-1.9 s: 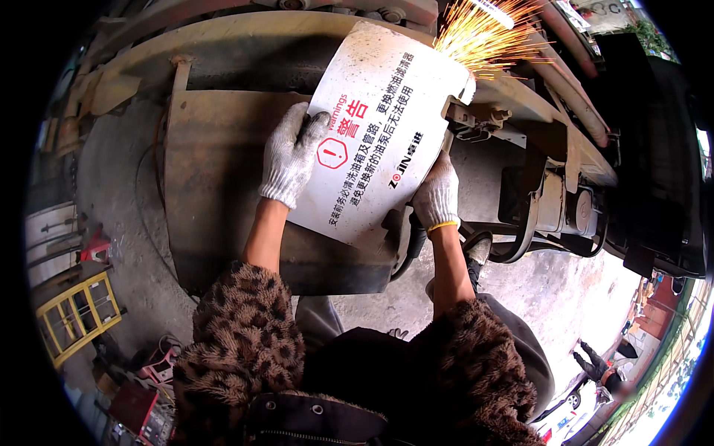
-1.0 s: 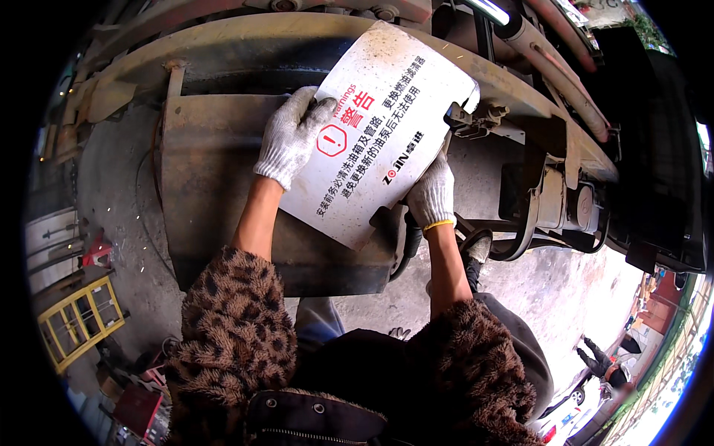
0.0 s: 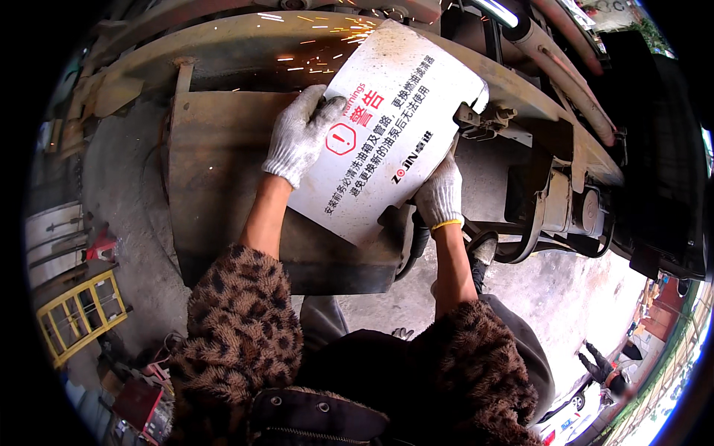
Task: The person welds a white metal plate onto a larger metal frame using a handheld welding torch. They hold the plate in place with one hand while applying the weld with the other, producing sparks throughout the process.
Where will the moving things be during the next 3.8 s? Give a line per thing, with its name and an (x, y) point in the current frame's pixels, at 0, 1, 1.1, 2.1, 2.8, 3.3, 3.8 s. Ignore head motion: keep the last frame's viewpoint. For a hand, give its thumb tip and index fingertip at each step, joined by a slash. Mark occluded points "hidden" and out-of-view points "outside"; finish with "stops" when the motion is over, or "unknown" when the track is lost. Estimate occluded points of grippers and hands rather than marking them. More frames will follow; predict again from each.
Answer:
white warning sign plate: (386, 132) (387, 133) (387, 133) (381, 133) (353, 131) (368, 139) (379, 140)
black welding torch: (424, 203) (427, 202) (428, 203) (423, 202) (430, 157) (431, 156) (432, 166)
left hand: (342, 102)/(336, 101) (354, 104)/(347, 99) (354, 104)/(347, 99) (345, 103)/(338, 100) (298, 118)/(296, 119) (315, 119)/(312, 121) (329, 113)/(325, 111)
right hand: (418, 161)/(428, 145) (428, 164)/(430, 148) (428, 164)/(431, 148) (419, 162)/(425, 147) (414, 161)/(428, 170) (416, 154)/(428, 160) (418, 154)/(429, 157)

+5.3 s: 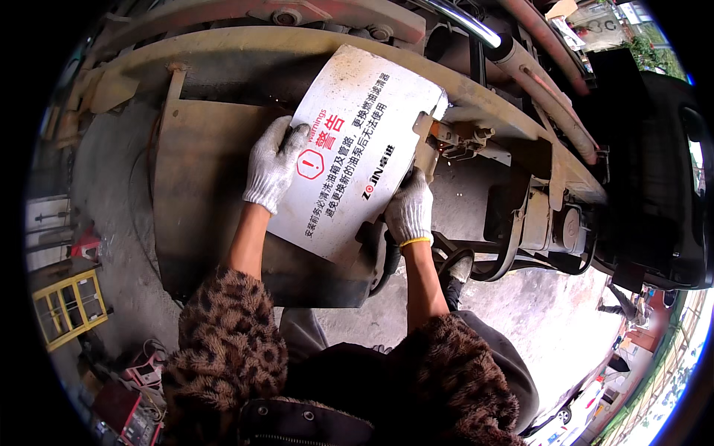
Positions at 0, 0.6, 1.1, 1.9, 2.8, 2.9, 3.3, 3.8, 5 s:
white warning sign plate: (355, 152) (354, 151) (354, 151) (355, 149) (347, 162) (348, 162) (343, 165) (308, 151) (347, 157)
black welding torch: (406, 185) (408, 181) (406, 181) (411, 208) (422, 203) (424, 203) (424, 223) (409, 177) (398, 200)
right hand: (391, 176)/(404, 175) (391, 179)/(403, 177) (392, 179)/(403, 177) (405, 174)/(403, 164) (424, 172)/(418, 167) (424, 173)/(419, 169) (416, 177)/(411, 169) (391, 185)/(400, 193) (387, 184)/(400, 176)

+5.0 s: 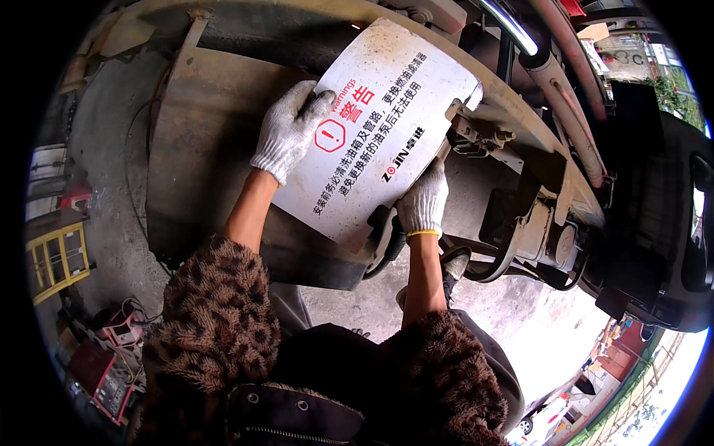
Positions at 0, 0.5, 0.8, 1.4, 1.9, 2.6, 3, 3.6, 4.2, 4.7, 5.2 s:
white warning sign plate: (375, 132) (368, 129) (356, 121) (377, 135) (378, 133) (378, 134) (383, 133) (385, 128) (345, 106) (369, 120) (369, 126)
black welding torch: (415, 185) (425, 164) (424, 158) (412, 195) (408, 204) (405, 204) (406, 201) (405, 198) (423, 160) stops
left hand: (331, 96)/(325, 97) (318, 93)/(314, 93) (300, 90)/(297, 90) (328, 99)/(324, 98) (328, 98)/(323, 95) (330, 96)/(327, 92) (337, 94)/(332, 95) (342, 85)/(336, 89) (289, 74)/(285, 75) (322, 86)/(316, 84) (325, 83)/(321, 87)
right hand: (407, 167)/(420, 161) (406, 159)/(418, 161) (405, 164)/(418, 170) (407, 160)/(420, 153) (401, 165)/(415, 156) (403, 165)/(414, 159) (405, 165)/(415, 159) (405, 172)/(418, 160) (404, 168)/(416, 175) (405, 162)/(418, 167) (411, 161)/(416, 169)

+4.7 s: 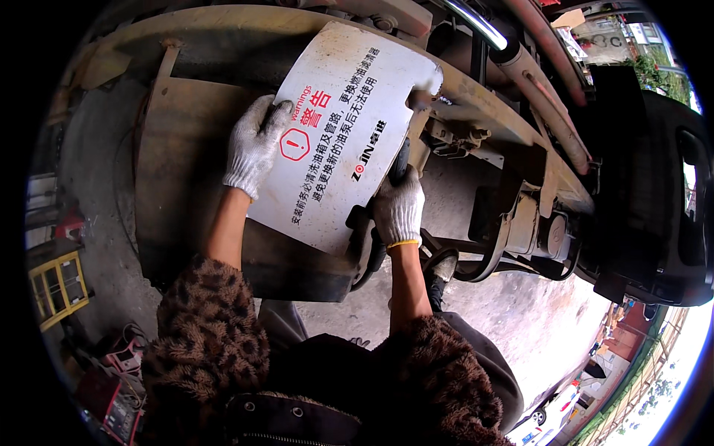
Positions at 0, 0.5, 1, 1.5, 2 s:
black welding torch: (398, 167) (400, 172) (415, 168) stops
left hand: (290, 105)/(286, 104) (293, 103)/(291, 106) (268, 112)/(268, 115) (294, 110)/(291, 111) (275, 115)/(272, 117)

